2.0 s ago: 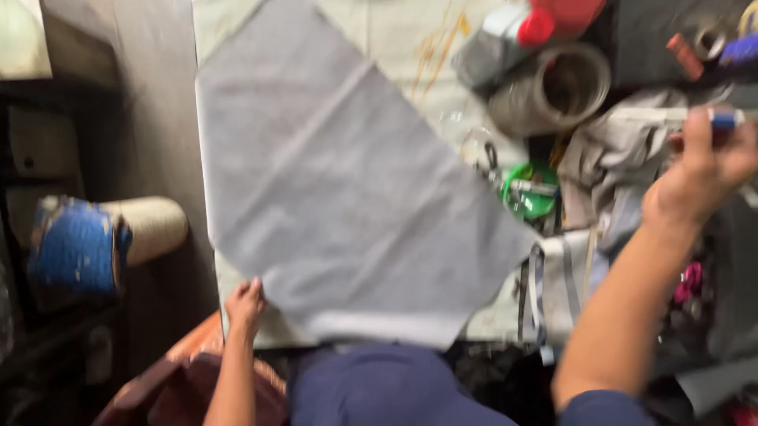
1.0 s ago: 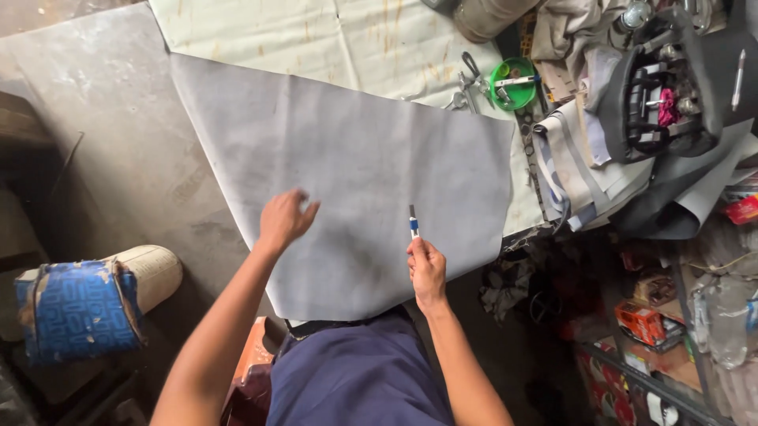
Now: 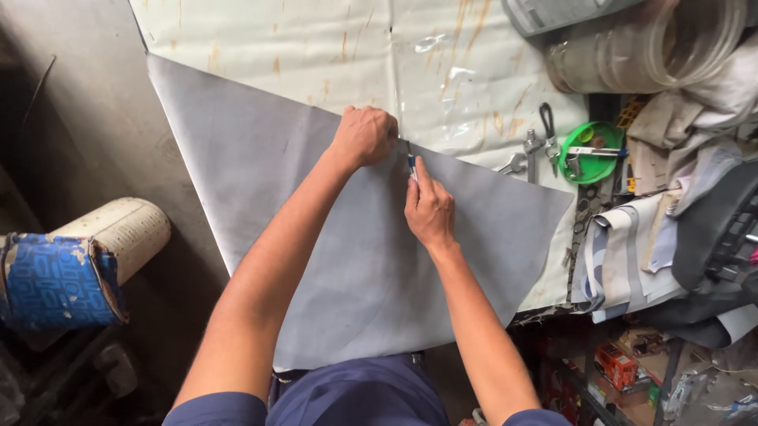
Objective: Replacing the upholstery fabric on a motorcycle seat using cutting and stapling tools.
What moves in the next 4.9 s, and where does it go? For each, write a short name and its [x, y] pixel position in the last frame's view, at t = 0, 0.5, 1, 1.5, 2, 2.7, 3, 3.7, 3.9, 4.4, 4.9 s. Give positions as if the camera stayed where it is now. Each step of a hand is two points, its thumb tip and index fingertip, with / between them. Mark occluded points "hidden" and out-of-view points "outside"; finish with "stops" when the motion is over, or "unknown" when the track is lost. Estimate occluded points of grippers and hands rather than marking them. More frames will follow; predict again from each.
blue and white utility knife: [412, 168] [404, 159] [404, 153] [404, 153] [406, 167] [408, 167] [407, 170] [405, 193] [404, 200] [405, 216] [404, 228]
left hand: [387, 140]/[389, 139] [384, 139]/[389, 139] [384, 138]/[390, 140] [386, 138]/[391, 139] [387, 138]/[390, 139] [396, 136]/[393, 140] [396, 138]/[398, 141] [399, 138]/[398, 138] stops
right hand: [412, 179]/[420, 157] [405, 175]/[411, 153] [405, 177]/[409, 151] [408, 182]/[410, 154] [410, 197]/[412, 169] [413, 196]/[416, 167] [412, 200]/[416, 170] [407, 224]/[413, 196] [408, 232]/[413, 204] [408, 248]/[413, 218] [409, 263]/[413, 232]

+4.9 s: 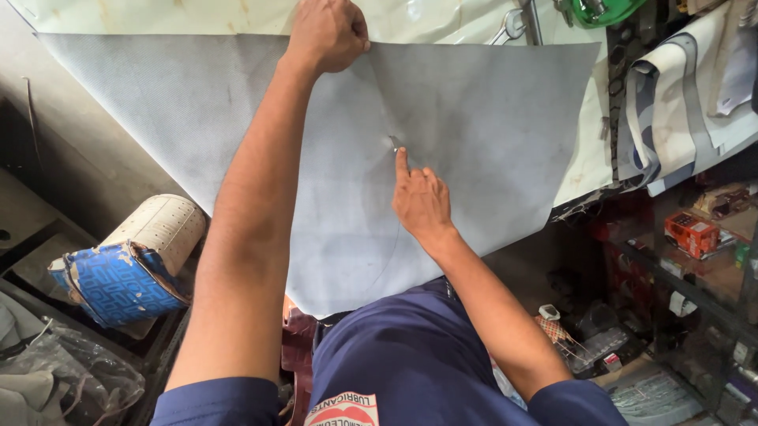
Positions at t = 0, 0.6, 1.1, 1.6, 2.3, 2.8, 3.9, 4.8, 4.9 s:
grey upholstery fabric sheet: [335, 154] [336, 151] [338, 148] [341, 149] [345, 149] [354, 153] hidden [380, 156] [380, 152]
blue and white utility knife: [396, 149] [401, 164] [402, 181] [401, 194] [403, 202] [402, 214] [397, 243] [409, 213] [409, 210]
right hand: [411, 186]/[407, 151] [410, 199]/[409, 167] [409, 215]/[410, 183] [409, 226]/[409, 194] [404, 233]/[410, 204] [401, 245]/[410, 215] [396, 271]/[404, 243] [410, 244]/[416, 215] [410, 243]/[417, 213]

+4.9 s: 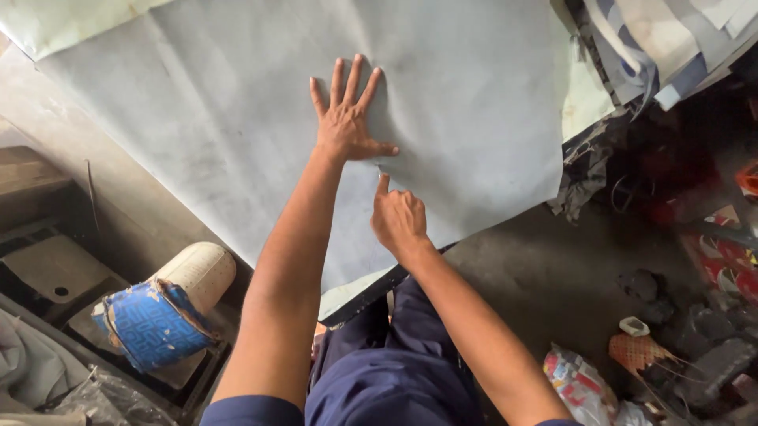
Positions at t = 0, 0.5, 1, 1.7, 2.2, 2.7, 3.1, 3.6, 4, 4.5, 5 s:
grey upholstery fabric sheet: [334, 116] [324, 114] [323, 116] [325, 120] [329, 124] [330, 124] [316, 118] [328, 162] [333, 156] [314, 135] [308, 136]
blue and white utility knife: [380, 174] [383, 203] [381, 224] [375, 255] [370, 275] [370, 281] [393, 275] [381, 128] [309, 51] [293, 44] [295, 43]
left hand: [393, 162]/[377, 72] [394, 160]/[377, 70] [393, 160]/[377, 70] [394, 157]/[377, 68] [394, 157]/[374, 68] [392, 157]/[375, 67] [392, 159]/[362, 78] [392, 224]/[367, 181] [287, 70]/[255, 39] [282, 66]/[271, 37] [282, 64]/[269, 35]
right hand: [389, 210]/[390, 177] [386, 237]/[391, 204] [381, 256]/[389, 224] [371, 282]/[383, 254] [368, 303]/[378, 276] [367, 311]/[377, 282] [393, 287]/[394, 266] [383, 131]/[376, 125] [313, 58]/[306, 36] [308, 56]/[294, 38] [313, 62]/[297, 42]

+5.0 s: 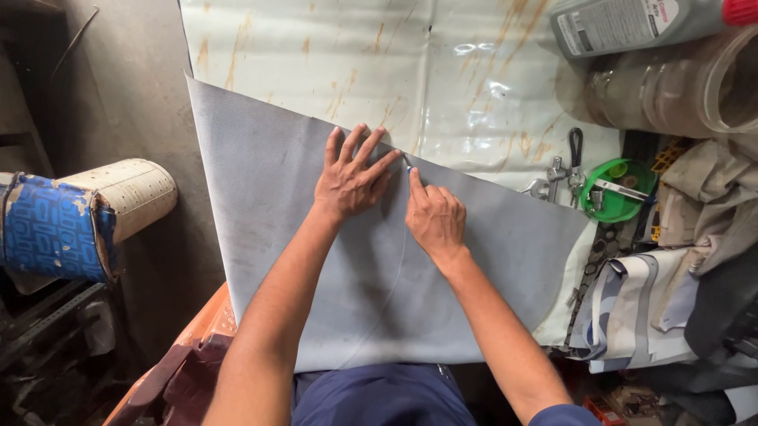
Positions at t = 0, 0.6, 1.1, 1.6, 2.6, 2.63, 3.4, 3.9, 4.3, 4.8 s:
blue and white utility knife: [410, 169] [414, 186] [407, 166] [408, 162] [421, 183] [422, 184] [408, 179] [410, 172] stops
left hand: [388, 174]/[397, 151] [389, 174]/[396, 148] [389, 173]/[396, 149] [390, 172]/[397, 148] [386, 164]/[387, 157] [386, 162]/[387, 157] [386, 158]/[403, 143] [389, 166]/[406, 168] [384, 160]/[411, 162] [384, 158]/[415, 159]
right hand: [412, 193]/[413, 170] [415, 202]/[420, 182] [411, 187]/[411, 164] [413, 190]/[412, 166] [420, 192]/[421, 181] [422, 194]/[423, 183] [411, 195]/[415, 172] stops

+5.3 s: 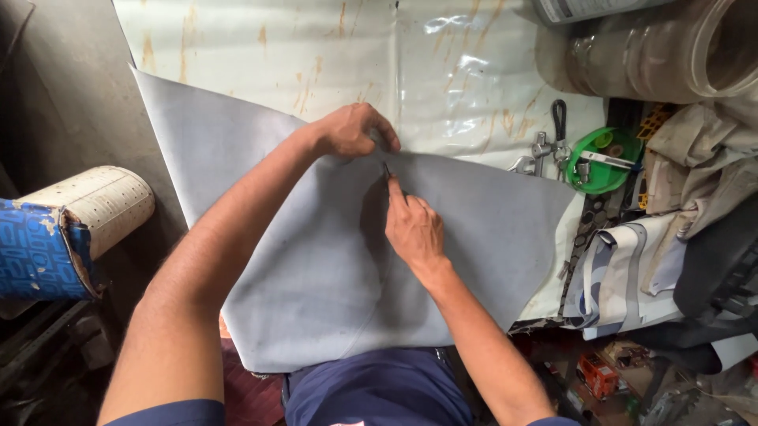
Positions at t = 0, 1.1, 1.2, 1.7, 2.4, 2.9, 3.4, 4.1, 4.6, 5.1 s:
grey upholstery fabric sheet: [343, 237] [348, 231] [346, 229] [347, 232] [366, 252] [377, 336] [383, 338] [354, 243] [369, 242] [321, 344]
blue and white utility knife: [387, 176] [388, 150] [387, 149] [392, 174] [519, 229] [532, 261] [652, 268] [455, 353] [474, 352] [444, 311]
left hand: [364, 147]/[395, 146] [377, 150]/[401, 149] [378, 149]/[400, 149] [363, 147]/[398, 149] [370, 157]/[367, 153] [259, 310]/[262, 305] [205, 249]/[211, 242] [302, 369]/[294, 325] [233, 323]/[255, 324] outside
right hand: [395, 203]/[396, 176] [396, 174]/[391, 149] [394, 175]/[391, 148] [394, 190]/[393, 169] [491, 227]/[512, 222] [530, 268]/[532, 250] [636, 277]/[654, 266] [434, 341]/[452, 340] [456, 329]/[469, 337] [420, 321]/[447, 297]

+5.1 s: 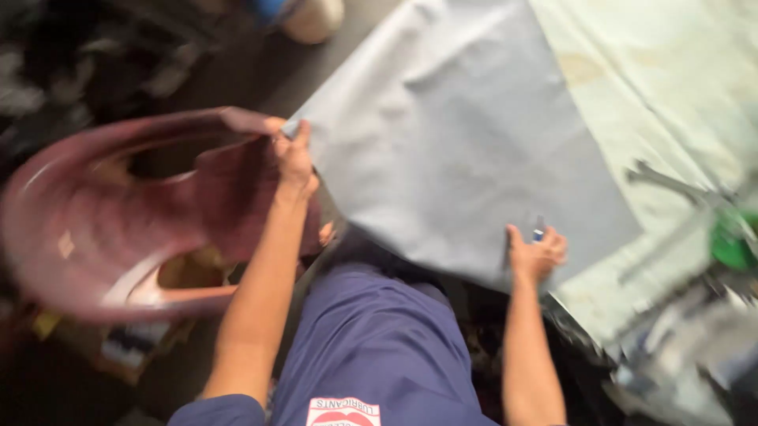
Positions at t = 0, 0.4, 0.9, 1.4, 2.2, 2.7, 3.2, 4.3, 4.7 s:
grey upholstery fabric sheet: [462, 148] [376, 201] [225, 233] [221, 230] [245, 253] [246, 254] [246, 254] [238, 240] [237, 240]
blue and white utility knife: [538, 234] [483, 219] [336, 229] [295, 231] [303, 204] [267, 183] [263, 173] [269, 173] [271, 175]
left hand: [301, 122]/[302, 125] [193, 254]/[180, 243] [178, 317]/[177, 314] [221, 259]/[215, 258] [285, 223]/[269, 198] [278, 203]/[267, 180] [278, 202]/[266, 179] [258, 166]/[228, 163] [257, 165]/[227, 162]
right hand: [510, 228]/[548, 226] [458, 223]/[489, 201] [321, 240]/[336, 223] [283, 233]/[283, 215] [289, 203]/[283, 185] [266, 189]/[266, 176] [272, 186]/[261, 171] [281, 189]/[267, 172] [283, 192]/[270, 174]

